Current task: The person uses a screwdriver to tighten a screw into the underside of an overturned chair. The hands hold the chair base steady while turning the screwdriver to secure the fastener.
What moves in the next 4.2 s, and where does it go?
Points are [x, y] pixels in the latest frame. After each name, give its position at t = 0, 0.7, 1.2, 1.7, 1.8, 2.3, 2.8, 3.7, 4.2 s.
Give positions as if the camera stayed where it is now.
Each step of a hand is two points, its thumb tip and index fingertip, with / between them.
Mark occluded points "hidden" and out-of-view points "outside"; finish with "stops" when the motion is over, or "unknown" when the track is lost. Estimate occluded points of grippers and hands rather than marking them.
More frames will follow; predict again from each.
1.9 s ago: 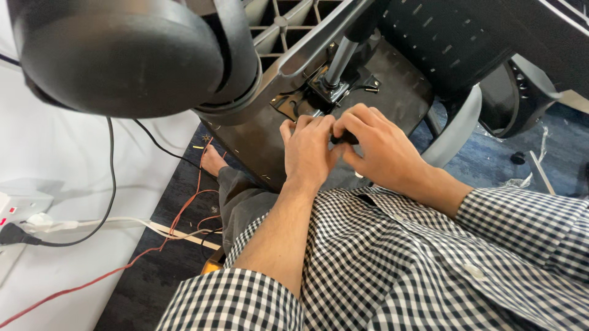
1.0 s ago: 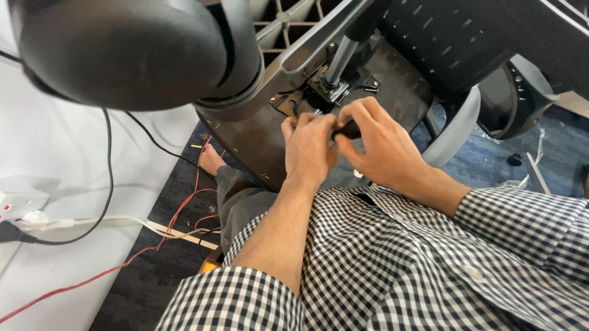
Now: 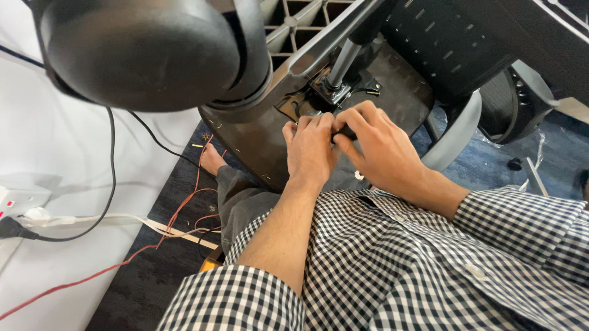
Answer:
left hand: [338, 143]/[334, 130] [342, 149]/[341, 136] [343, 145]/[344, 132] [345, 146]/[340, 126] [345, 144]/[342, 129] [343, 147]/[341, 136] [343, 153]/[344, 134] [343, 145]/[338, 134] [346, 147]/[347, 128]
right hand: [343, 144]/[344, 128] [345, 147]/[341, 135] [350, 147]/[347, 142] [346, 139]/[346, 130] [346, 143]/[342, 136] [346, 145]/[345, 134] [346, 136]/[354, 128] [348, 137]/[353, 125] [345, 141]/[352, 121]

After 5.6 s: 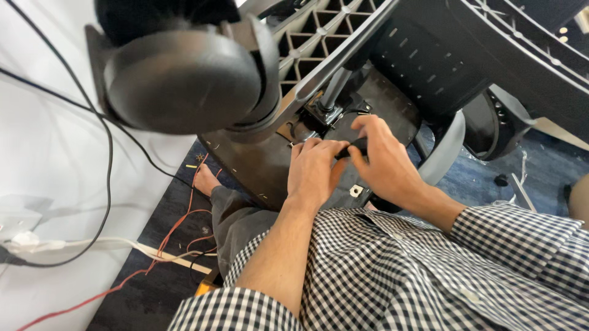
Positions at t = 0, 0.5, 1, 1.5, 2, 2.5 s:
black-handled screwdriver: [352, 148] [346, 145] [341, 151] [338, 152] [341, 145] [340, 153]
left hand: [345, 163]/[347, 145] [336, 158]/[337, 143] [338, 159]/[336, 146] [337, 159]/[337, 146] [335, 155]/[338, 140] [332, 160]/[335, 147]
right hand: [351, 151]/[357, 126] [342, 153]/[345, 132] [340, 158]/[339, 147] [339, 159]/[334, 144] [338, 153]/[343, 136] [338, 160]/[337, 145]

